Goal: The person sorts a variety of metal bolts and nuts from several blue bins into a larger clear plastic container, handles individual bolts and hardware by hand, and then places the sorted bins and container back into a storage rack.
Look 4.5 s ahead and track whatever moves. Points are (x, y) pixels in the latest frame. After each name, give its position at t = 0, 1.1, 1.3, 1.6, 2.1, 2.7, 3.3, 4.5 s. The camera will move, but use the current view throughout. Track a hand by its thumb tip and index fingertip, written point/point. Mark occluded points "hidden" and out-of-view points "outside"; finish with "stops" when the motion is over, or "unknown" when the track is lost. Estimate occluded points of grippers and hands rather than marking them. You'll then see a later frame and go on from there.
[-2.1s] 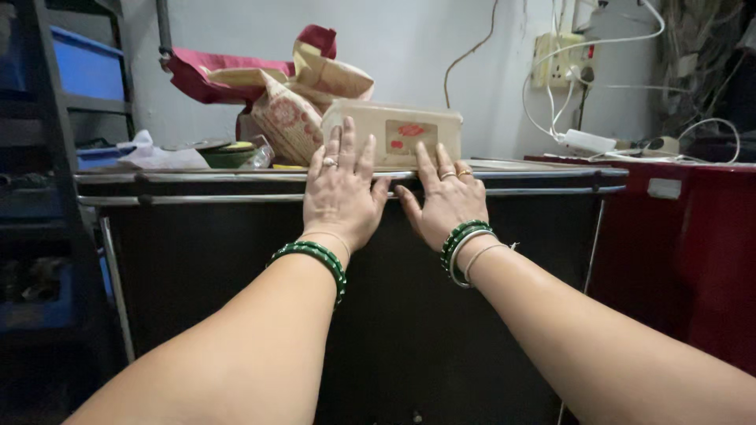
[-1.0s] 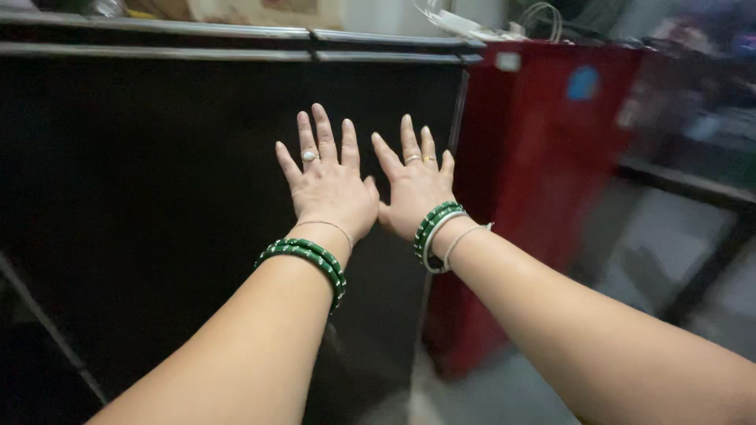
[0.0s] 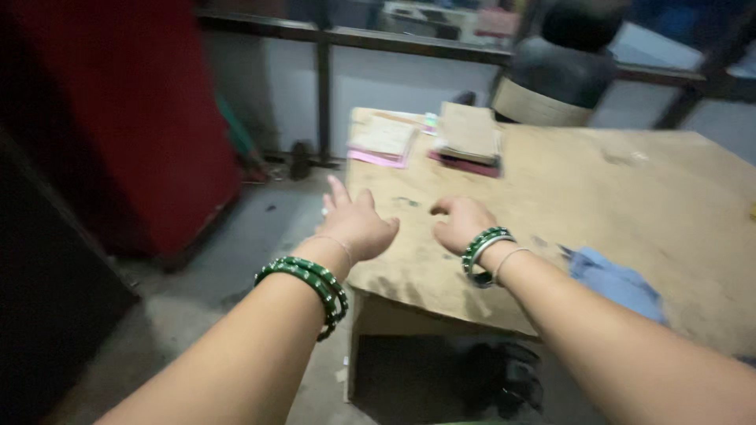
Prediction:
light blue cloth rag: (617, 284) outside hidden hidden hidden hidden hidden hidden
left hand: (396, 220)/(364, 185) (223, 334)/(211, 323) outside unknown
right hand: (444, 225)/(435, 211) (212, 334)/(198, 364) outside unknown

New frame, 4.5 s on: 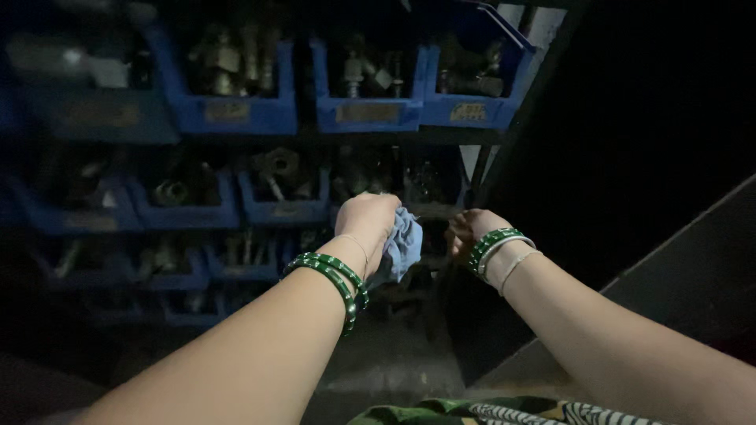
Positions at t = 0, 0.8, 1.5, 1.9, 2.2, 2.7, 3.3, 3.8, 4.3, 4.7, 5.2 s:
light blue cloth rag: (402, 241) (430, 227) (409, 233) (352, 246) (354, 250) (378, 252) (390, 241) (334, 262) (327, 242) (326, 251) (315, 254)
left hand: (394, 201)/(398, 210) (419, 209)/(414, 189) (403, 207)/(396, 202) (341, 214)/(330, 205) (345, 222)/(334, 224) (358, 222)/(354, 237) (364, 213)/(369, 226) (309, 233)/(300, 233) (308, 213)/(282, 204) (326, 220)/(283, 196) (314, 224)/(285, 200)
right hand: (465, 208)/(456, 218) (477, 209)/(487, 212) (439, 227)/(438, 233) (423, 214)/(419, 222) (404, 205)/(419, 230) (405, 206)/(416, 225) (423, 204)/(426, 221) (369, 209)/(382, 233) (343, 190)/(363, 191) (352, 194)/(372, 199) (354, 192)/(369, 192)

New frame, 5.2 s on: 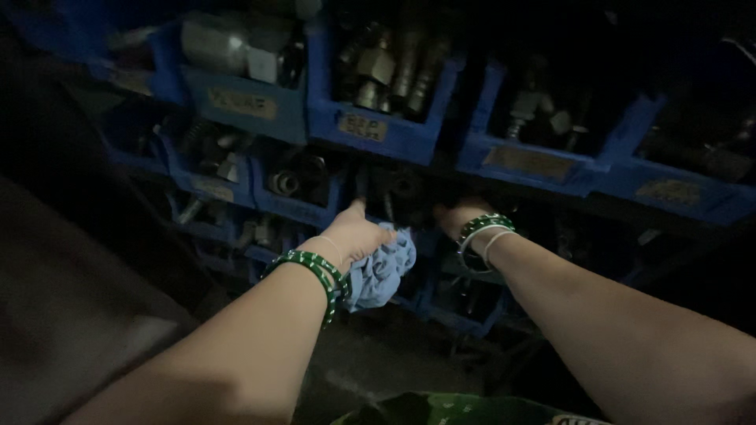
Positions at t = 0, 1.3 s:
light blue cloth rag: (380, 267) (260, 220)
left hand: (388, 236)/(365, 203) (264, 188)/(247, 163)
right hand: (437, 211)/(452, 213) (319, 175)/(339, 184)

